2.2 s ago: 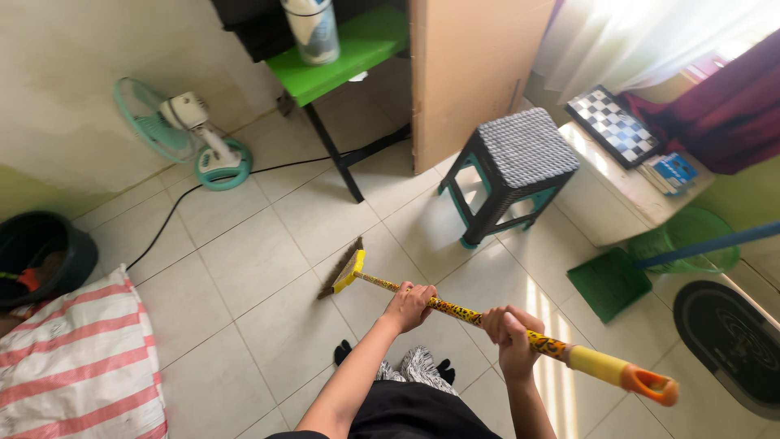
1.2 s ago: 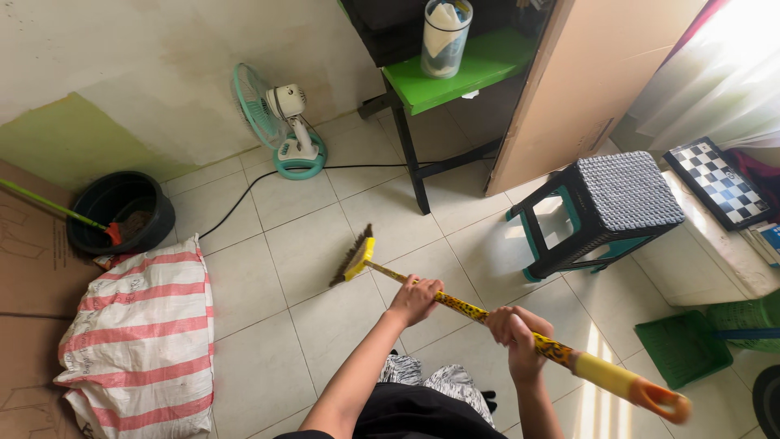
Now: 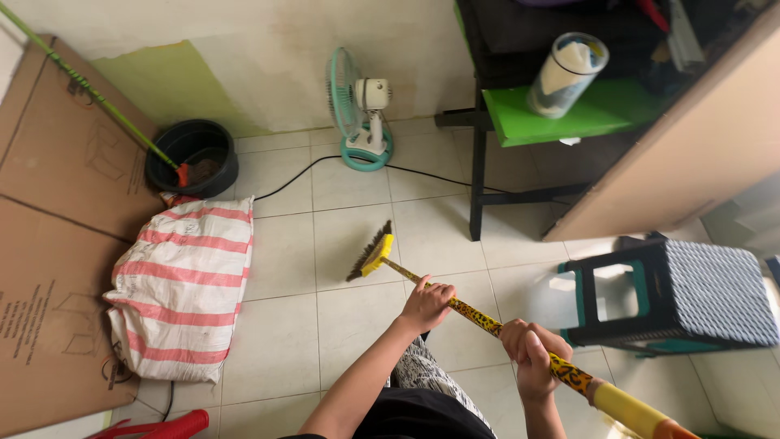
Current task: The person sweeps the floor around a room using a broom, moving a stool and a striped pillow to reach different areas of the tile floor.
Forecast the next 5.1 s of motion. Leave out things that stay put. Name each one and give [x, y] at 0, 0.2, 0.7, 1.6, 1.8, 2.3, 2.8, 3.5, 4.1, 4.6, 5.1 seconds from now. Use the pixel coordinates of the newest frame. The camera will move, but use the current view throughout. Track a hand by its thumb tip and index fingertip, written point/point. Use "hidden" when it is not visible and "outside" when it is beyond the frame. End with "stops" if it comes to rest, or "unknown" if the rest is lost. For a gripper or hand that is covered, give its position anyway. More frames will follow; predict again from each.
yellow broom with leopard-print handle: [457, 305] [444, 284] [459, 244] [453, 205] [452, 192] [402, 167] [382, 170] [395, 143] [422, 108] [433, 85] [412, 79]
left hand: [448, 308]/[451, 295] [436, 290]/[438, 279] [459, 260]/[457, 250] [445, 222]/[445, 216] [449, 215]/[450, 205] [405, 194]/[409, 184] [388, 197]/[393, 190] [404, 179]/[402, 173] [426, 149]/[426, 149] [433, 124]/[437, 119] [411, 108]/[417, 109]
right hand: [531, 337]/[530, 359] [510, 296]/[511, 319] [508, 229]/[509, 251] [489, 182]/[491, 203] [492, 166]/[493, 186] [426, 144]/[422, 165] [396, 151]/[391, 167] [416, 102]/[411, 120] [442, 59]/[437, 78] [444, 52]/[432, 65] [411, 52]/[403, 59]

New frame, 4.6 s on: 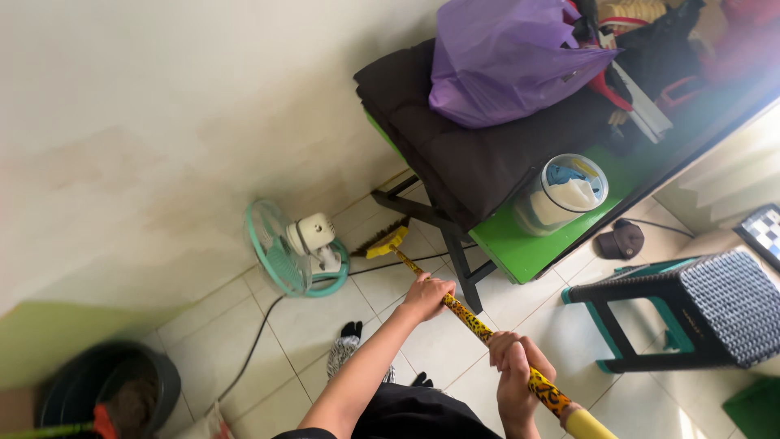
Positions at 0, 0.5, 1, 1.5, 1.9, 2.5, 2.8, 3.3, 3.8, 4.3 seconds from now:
yellow broom with leopard-print handle: [453, 304] [403, 278] [397, 281] [440, 314] [411, 306] [425, 380] [445, 436] outside outside [381, 428]
left hand: [445, 306]/[448, 299] [394, 276]/[402, 276] [405, 287]/[396, 281] [455, 325]/[443, 317] [422, 313]/[413, 305] [433, 379]/[423, 367] [451, 429]/[442, 412] outside outside [400, 414]/[383, 413]
right hand: [517, 346]/[508, 367] [431, 311]/[424, 323] [404, 302]/[400, 310] [477, 365]/[467, 387] [430, 354]/[416, 367] outside outside outside outside outside

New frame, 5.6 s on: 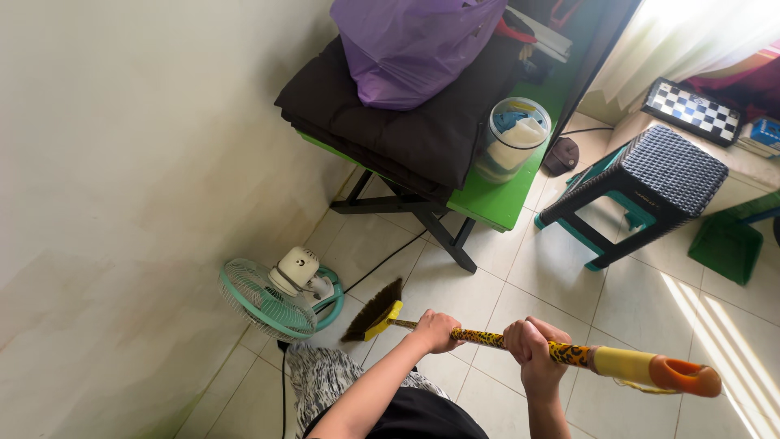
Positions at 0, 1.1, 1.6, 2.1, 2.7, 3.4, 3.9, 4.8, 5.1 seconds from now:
yellow broom with leopard-print handle: [461, 334] [462, 339] [462, 341] [460, 342] [450, 339] [456, 346] [439, 359] [284, 425] outside
left hand: [464, 340]/[455, 339] [466, 345]/[453, 344] [468, 349]/[455, 345] [466, 352]/[453, 347] [460, 349]/[447, 345] [463, 356]/[448, 349] [446, 359]/[438, 358] [303, 400]/[301, 402] [317, 410]/[307, 416]
right hand: [528, 326]/[535, 354] [531, 338]/[539, 364] [532, 342]/[541, 369] [525, 339]/[532, 366] [510, 328]/[516, 355] [520, 351]/[528, 378] [496, 386]/[506, 414] outside outside

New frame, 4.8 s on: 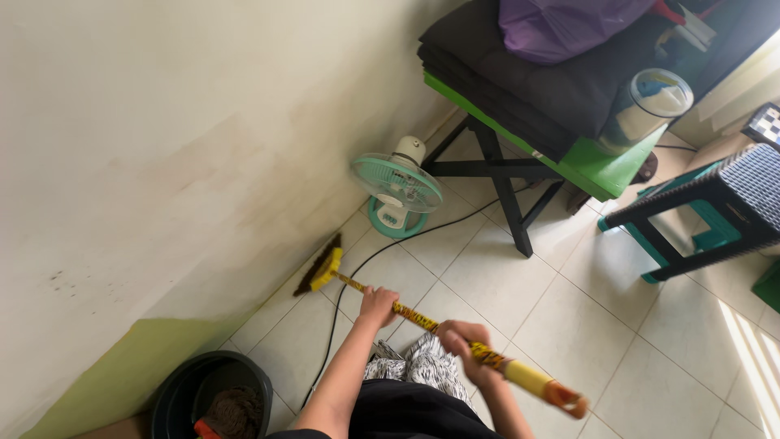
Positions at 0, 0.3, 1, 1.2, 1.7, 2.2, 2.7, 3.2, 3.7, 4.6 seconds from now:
yellow broom with leopard-print handle: [401, 310] [401, 322] [347, 334] [342, 346] [363, 336] [346, 332] [398, 333] [495, 348] [579, 370] [563, 382]
left hand: [398, 307]/[395, 308] [413, 316]/[400, 320] [356, 332]/[358, 331] [351, 336]/[346, 345] [381, 322]/[378, 330] [355, 327]/[352, 334] [399, 322]/[392, 327] [482, 333]/[473, 337] [563, 356]/[549, 358] [554, 372]/[528, 361]
right hand: [449, 333]/[453, 349] [431, 353]/[431, 362] [398, 346]/[409, 363] [374, 363]/[383, 374] [386, 369]/[396, 380] [385, 349]/[391, 368] [450, 370]/[457, 380] [573, 399]/[572, 413] outside outside

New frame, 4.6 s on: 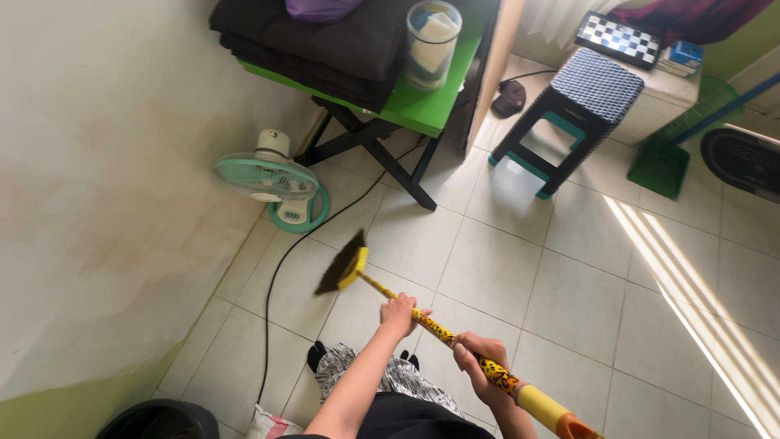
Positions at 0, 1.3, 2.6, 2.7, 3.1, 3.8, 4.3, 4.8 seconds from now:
yellow broom with leopard-print handle: [419, 317] [487, 312] [489, 252] [494, 253] [532, 261] [654, 279] [595, 275] [546, 278]
left hand: [430, 311]/[410, 310] [479, 320]/[472, 309] [482, 260]/[473, 263] [486, 263]/[475, 265] [519, 270]/[510, 270] [632, 279]/[617, 285] [570, 269]/[560, 282] [524, 278]/[516, 287]
right hand: [459, 346]/[459, 359] [555, 339]/[560, 363] [554, 258]/[557, 278] [557, 257]/[560, 277] [611, 268]/[612, 291] [761, 297]/[748, 312] [718, 284]/[716, 303] [634, 268]/[647, 288]

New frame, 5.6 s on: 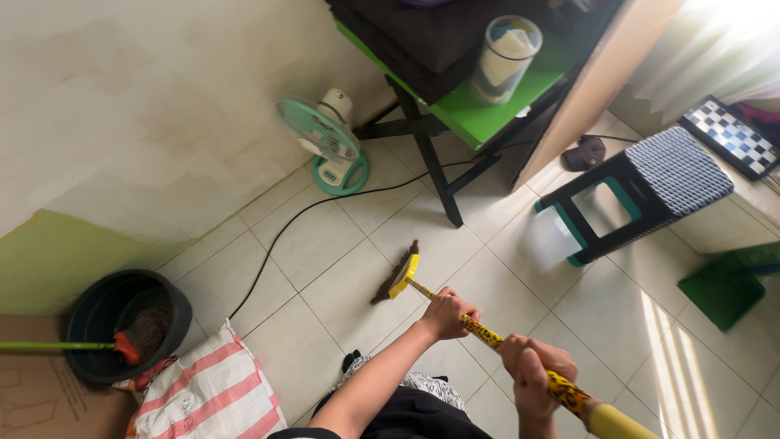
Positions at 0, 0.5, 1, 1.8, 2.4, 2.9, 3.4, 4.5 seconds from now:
yellow broom with leopard-print handle: [470, 323] [391, 316] [334, 322] [335, 316] [293, 326] [295, 329] [329, 323] [530, 381]
left hand: [478, 313]/[467, 321] [401, 314]/[402, 314] [350, 311]/[349, 320] [349, 311]/[350, 313] [304, 321]/[303, 323] [308, 329]/[309, 326] [333, 317]/[337, 317] [516, 366]/[508, 363]
right hand: [529, 352]/[532, 378] [455, 345]/[456, 366] [382, 325]/[390, 345] [372, 317]/[387, 334] [311, 335]/[323, 344] [309, 337]/[321, 351] [347, 348]/[352, 358] outside

